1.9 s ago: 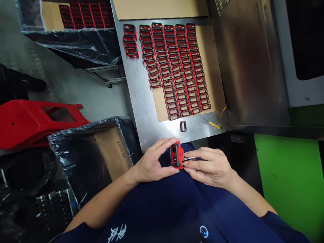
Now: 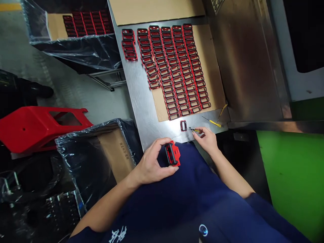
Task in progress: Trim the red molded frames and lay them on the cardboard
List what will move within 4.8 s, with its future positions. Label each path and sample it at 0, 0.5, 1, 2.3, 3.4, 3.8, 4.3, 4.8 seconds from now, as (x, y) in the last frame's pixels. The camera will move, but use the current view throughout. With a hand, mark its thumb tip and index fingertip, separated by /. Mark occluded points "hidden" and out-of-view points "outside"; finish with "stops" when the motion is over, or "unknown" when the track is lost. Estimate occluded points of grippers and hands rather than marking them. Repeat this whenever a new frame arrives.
left hand: (175, 165)/(171, 142) (180, 157)/(177, 136) (178, 162)/(171, 135) (178, 160)/(177, 147) (176, 160)/(173, 136) (172, 160)/(170, 135) (172, 157)/(169, 131) (171, 156)/(166, 133)
right hand: (193, 133)/(196, 130) (179, 162)/(179, 146) (191, 152)/(187, 149) (177, 163)/(174, 159) (183, 149)/(178, 149) (182, 154)/(176, 149) (181, 153)/(175, 150) (180, 152)/(175, 149)

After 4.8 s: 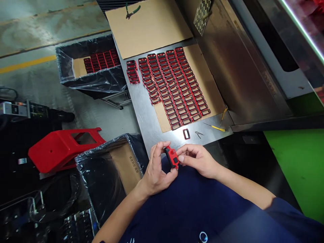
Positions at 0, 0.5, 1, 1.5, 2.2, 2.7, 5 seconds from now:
red and black molded frame: (172, 158) (178, 154) (180, 157) (177, 158) (172, 154) (166, 158) (168, 168)
left hand: (172, 164)/(162, 142) (175, 162)/(165, 146) (176, 164)/(162, 155) (180, 170)/(155, 140) (169, 165)/(174, 146) (175, 174)/(162, 145) unknown
right hand: (178, 159)/(174, 157) (174, 165)/(173, 155) (181, 165)/(178, 157) (181, 158)/(172, 155) (176, 157)/(170, 159) (177, 159)/(172, 154) (183, 183)/(184, 178)

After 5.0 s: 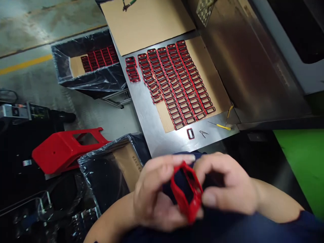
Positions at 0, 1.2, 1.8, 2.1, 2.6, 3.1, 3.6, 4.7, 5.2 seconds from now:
red and black molded frame: (186, 191) (137, 79) (139, 84) stops
red and black molded frame: (190, 134) (190, 134) (185, 141) (182, 151) (186, 161) (183, 163) (183, 165) (183, 161) (180, 161)
right hand: (201, 203)/(201, 194) (202, 147)/(200, 148) (191, 148)/(190, 143) (196, 163)/(196, 154) (195, 165)/(187, 160) (185, 170)/(181, 162) (185, 173)/(180, 166) (187, 167)/(182, 168) (193, 165)/(188, 160)

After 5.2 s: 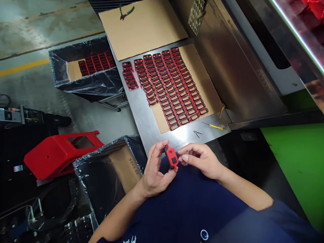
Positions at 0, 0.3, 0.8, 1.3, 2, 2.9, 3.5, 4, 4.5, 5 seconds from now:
red and black molded frame: (172, 157) (172, 156) (172, 156) (176, 158) (177, 153) (172, 162) (176, 164) (176, 163) (174, 163) (157, 165)
small metal nippers: (197, 134) (197, 134) (197, 134) (197, 134) (197, 134) (198, 138) (185, 167) (185, 168) (181, 169) (194, 131)
left hand: (172, 166)/(163, 143) (173, 164)/(162, 141) (172, 164)/(159, 141) (170, 163)/(167, 163) (174, 163)/(163, 137) (173, 172)/(168, 146) (176, 173)/(171, 148) (177, 171)/(173, 148) (176, 172)/(173, 149) (164, 177)/(150, 150)
right hand: (182, 158)/(178, 155) (179, 160)/(174, 153) (178, 158)/(173, 153) (176, 160)/(175, 154) (182, 151)/(178, 147) (196, 143)/(196, 139) (186, 175)/(185, 173) (186, 176)/(184, 173) (187, 175)/(183, 174) (194, 133)/(195, 132)

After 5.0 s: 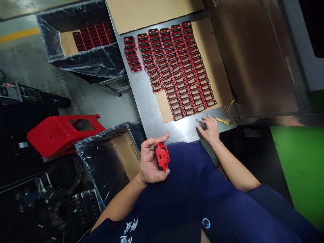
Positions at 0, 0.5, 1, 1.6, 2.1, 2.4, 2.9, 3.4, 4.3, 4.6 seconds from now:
red and black molded frame: (162, 157) (162, 158) (169, 163) (171, 164) (171, 165) (171, 165) (172, 165) (164, 147) (134, 67) (134, 67)
left hand: (169, 170)/(155, 141) (170, 170)/(158, 145) (178, 174)/(163, 154) (177, 177)/(165, 156) (179, 178)/(168, 155) (178, 175)/(170, 155) (178, 176)/(169, 155) (169, 149)/(156, 129) (136, 66)/(127, 66) (135, 71)/(123, 70)
right hand: (199, 126)/(201, 125) (172, 161)/(164, 157) (171, 160)/(168, 159) (172, 162)/(169, 161) (175, 162)/(172, 165) (173, 162)/(174, 164) (174, 162)/(172, 164) (192, 131)/(191, 131) (199, 129)/(197, 131) (198, 129)/(196, 130)

